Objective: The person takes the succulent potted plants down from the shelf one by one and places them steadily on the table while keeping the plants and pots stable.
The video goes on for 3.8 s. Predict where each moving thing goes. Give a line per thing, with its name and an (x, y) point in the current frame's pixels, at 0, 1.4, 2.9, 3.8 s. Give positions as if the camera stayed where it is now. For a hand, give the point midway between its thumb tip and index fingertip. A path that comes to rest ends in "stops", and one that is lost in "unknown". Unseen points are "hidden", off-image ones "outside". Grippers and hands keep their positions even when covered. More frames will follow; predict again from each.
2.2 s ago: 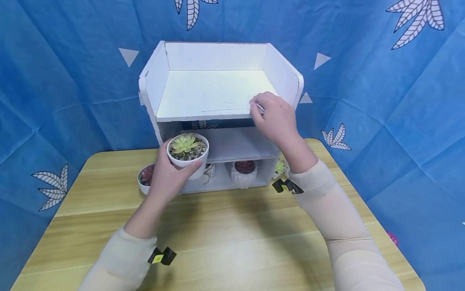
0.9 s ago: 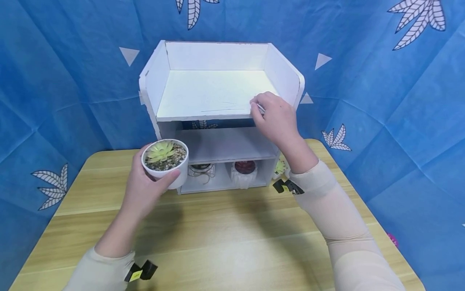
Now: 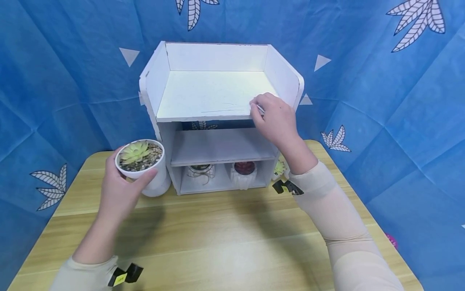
smooth white pot with pale green succulent and pebbles: (142, 162) (116, 163) (111, 172) (114, 177)
left hand: (135, 157) (108, 157) (103, 169) (107, 174)

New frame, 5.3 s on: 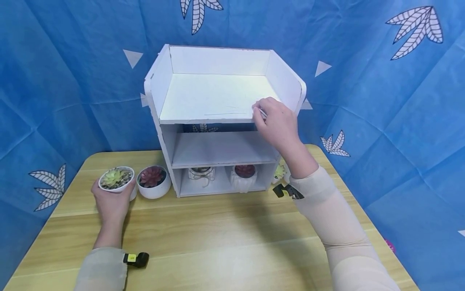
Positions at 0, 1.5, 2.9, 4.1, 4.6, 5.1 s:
left hand: (111, 179) (110, 182) (99, 177) (122, 157) (131, 145) (141, 135)

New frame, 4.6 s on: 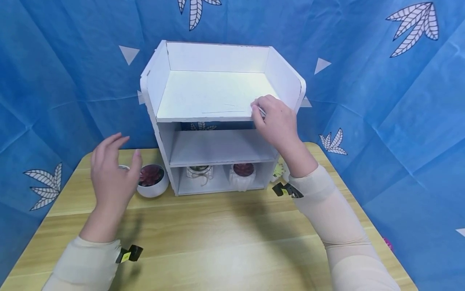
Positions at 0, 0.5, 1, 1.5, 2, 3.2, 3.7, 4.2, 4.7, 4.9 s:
left hand: (127, 144) (138, 134) (150, 125) (164, 120) (195, 138) (209, 123) (207, 124) unknown
right hand: (250, 105) (250, 105) (250, 104) (251, 105) (262, 118) stops

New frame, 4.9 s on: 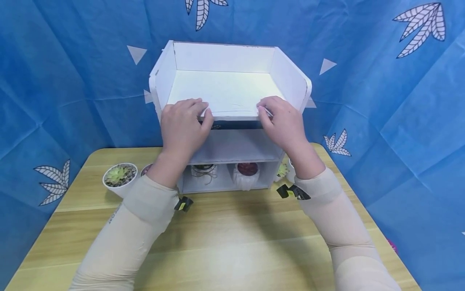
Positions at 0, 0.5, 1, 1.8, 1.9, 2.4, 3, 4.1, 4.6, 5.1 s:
right hand: (256, 105) (260, 109) (262, 117) (262, 147) (261, 150) (259, 158) (256, 164) (253, 173) (251, 170) (248, 169)

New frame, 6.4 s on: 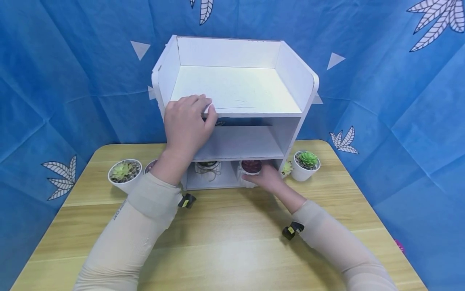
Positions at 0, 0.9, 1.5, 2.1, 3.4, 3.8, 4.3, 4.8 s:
ribbed white pot with red succulent: (250, 173) (243, 161) (244, 164) (246, 167) (262, 170) (271, 169) (287, 163) (300, 157)
left hand: (208, 100) (203, 86) (203, 86) unknown
right hand: (247, 167) (241, 156) (242, 162) (243, 164) (261, 167) (272, 165) (288, 160) (302, 153)

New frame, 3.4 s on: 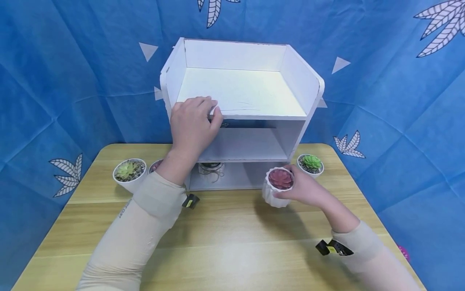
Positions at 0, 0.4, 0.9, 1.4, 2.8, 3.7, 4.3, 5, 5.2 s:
ribbed white pot with red succulent: (278, 186) (289, 185) (305, 178) (318, 170) (343, 157) (343, 161) (342, 166) (338, 171) (337, 172)
right hand: (276, 182) (288, 180) (304, 173) (318, 165) (347, 151) (346, 155) (344, 161) (339, 167) (339, 168)

